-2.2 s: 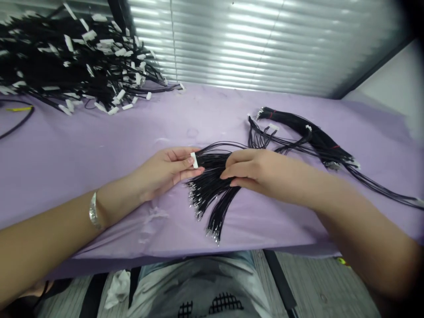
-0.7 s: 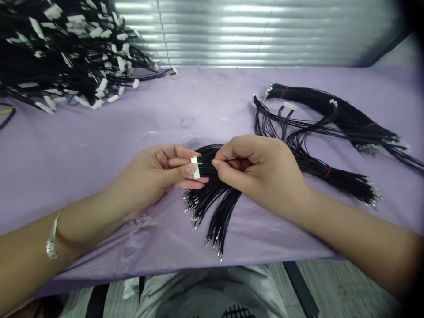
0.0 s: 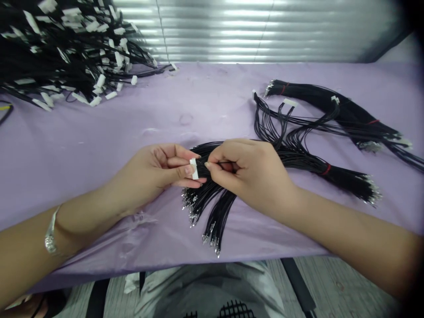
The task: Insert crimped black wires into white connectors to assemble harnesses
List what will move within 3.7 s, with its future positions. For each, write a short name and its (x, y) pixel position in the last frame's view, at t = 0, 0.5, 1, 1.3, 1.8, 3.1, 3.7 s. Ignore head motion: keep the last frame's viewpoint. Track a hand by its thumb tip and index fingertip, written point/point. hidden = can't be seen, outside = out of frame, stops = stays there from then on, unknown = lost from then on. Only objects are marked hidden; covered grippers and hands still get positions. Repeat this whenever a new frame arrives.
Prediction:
black wire harness with white connectors: (201, 163) (209, 141) (211, 139) (205, 149) (205, 156) (242, 119) outside
crimped black wire: hidden hidden (218, 179) (211, 165) (211, 160) hidden hidden
left hand: (201, 169)/(199, 162) (194, 157)/(196, 146) (196, 158)/(198, 147) (200, 162)/(199, 154) (203, 166)/(201, 156) (191, 166)/(198, 116) (218, 215)/(226, 171)
right hand: (209, 165)/(213, 172) (229, 195)/(233, 202) (224, 182)/(225, 187) (217, 169)/(219, 172) (217, 163)/(218, 164) (291, 127)/(267, 120) outside

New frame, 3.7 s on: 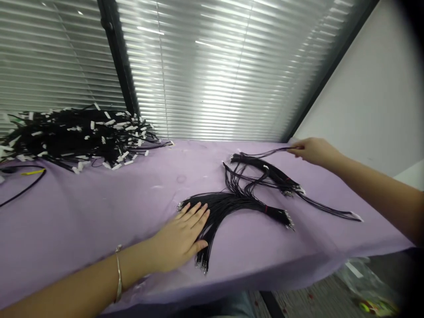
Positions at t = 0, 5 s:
black wire harness with white connectors: (282, 149) (196, 119)
left hand: (206, 243)/(209, 214) (189, 115)/(184, 112)

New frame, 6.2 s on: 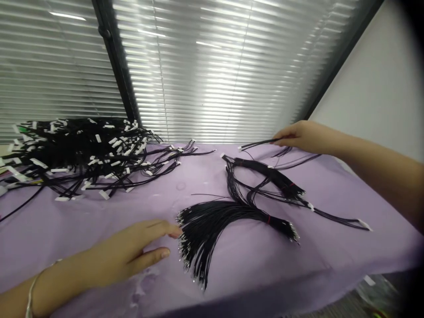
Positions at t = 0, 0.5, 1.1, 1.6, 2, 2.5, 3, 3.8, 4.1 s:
black wire harness with white connectors: (275, 140) (230, 155) (312, 115) (278, 117) (220, 162) (206, 179) (196, 183) (198, 199) (198, 202)
left hand: (165, 249)/(179, 237) (182, 179)/(194, 186) (217, 178)/(214, 179) (195, 171)/(201, 178) (184, 167)/(193, 172) (185, 187)/(183, 187) (178, 193)/(177, 192) (193, 205)/(193, 201) (196, 207)/(198, 205)
right hand: (278, 138)/(273, 139) (237, 153)/(227, 149) (315, 119)/(300, 120) (287, 123)/(278, 116) (229, 157)/(220, 155) (215, 180)/(209, 173) (207, 209)/(207, 211) (201, 217)/(199, 218) (200, 221)/(197, 222)

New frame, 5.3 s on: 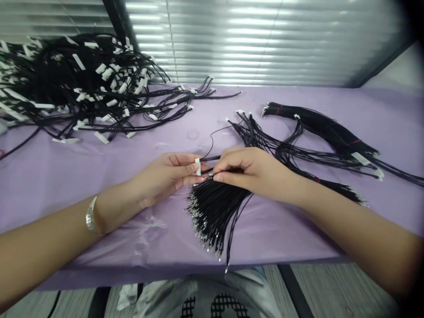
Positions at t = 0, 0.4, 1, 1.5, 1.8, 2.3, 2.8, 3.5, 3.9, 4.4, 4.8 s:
few crimped black wires: (214, 176) (214, 178) (220, 165) (218, 170) (217, 169) (217, 170) (215, 172) (218, 171) (216, 171) (217, 172) (213, 168)
left hand: (204, 167)/(208, 163) (203, 167)/(207, 164) (206, 168)/(210, 165) (207, 172)/(211, 167) stops
right hand: (216, 178)/(215, 181) (218, 182)/(212, 183) (224, 171)/(225, 176) (222, 175)/(222, 179) (220, 175)/(220, 180) (220, 177)/(220, 181) (217, 177)/(217, 182) (217, 177)/(219, 181) (219, 177)/(219, 181) (218, 178)/(219, 182) (213, 172)/(211, 177)

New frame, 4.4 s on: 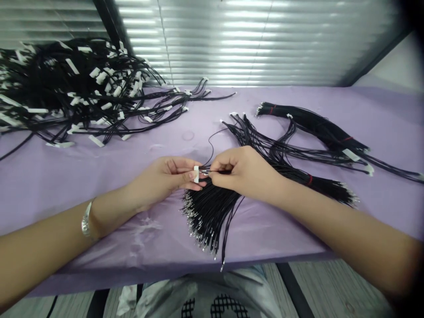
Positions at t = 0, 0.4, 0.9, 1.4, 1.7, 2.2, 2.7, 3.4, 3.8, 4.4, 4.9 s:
few crimped black wires: (210, 172) (206, 168) (209, 169) (208, 168) (208, 168) (208, 169) (205, 170) (209, 167) (209, 165) (220, 149) (209, 166)
left hand: (202, 175)/(206, 170) (201, 173)/(205, 169) (202, 175)/(207, 170) (202, 174)/(206, 170) (202, 174)/(206, 170) (202, 176)/(207, 170) (203, 174)/(208, 168) (202, 174)/(208, 168) (204, 175)/(208, 170) (199, 167)/(205, 162) (199, 170)/(205, 166)
right hand: (211, 178)/(212, 182) (206, 172)/(204, 177) (210, 175)/(209, 180) (208, 174)/(207, 178) (210, 174)/(207, 178) (208, 174)/(207, 179) (203, 173)/(205, 177) (208, 171)/(210, 167) (207, 172)/(210, 166) (215, 154)/(215, 151) (212, 167)/(210, 170)

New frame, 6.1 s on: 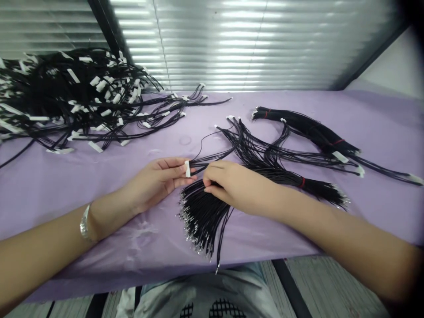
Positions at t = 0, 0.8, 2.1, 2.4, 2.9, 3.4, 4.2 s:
black wire harness with white connectors: (205, 161) (197, 162) (201, 166) stops
few crimped black wires: hidden (199, 180) (210, 174) (210, 175) (209, 180) stops
left hand: (192, 168)/(197, 164) (192, 170)/(197, 165) (194, 174)/(199, 169) stops
right hand: (208, 186)/(208, 188) (202, 184)/(201, 186) (217, 178)/(214, 181) (215, 179)/(214, 182) (215, 180)/(214, 184) (213, 180)/(212, 184) (212, 181)/(210, 185)

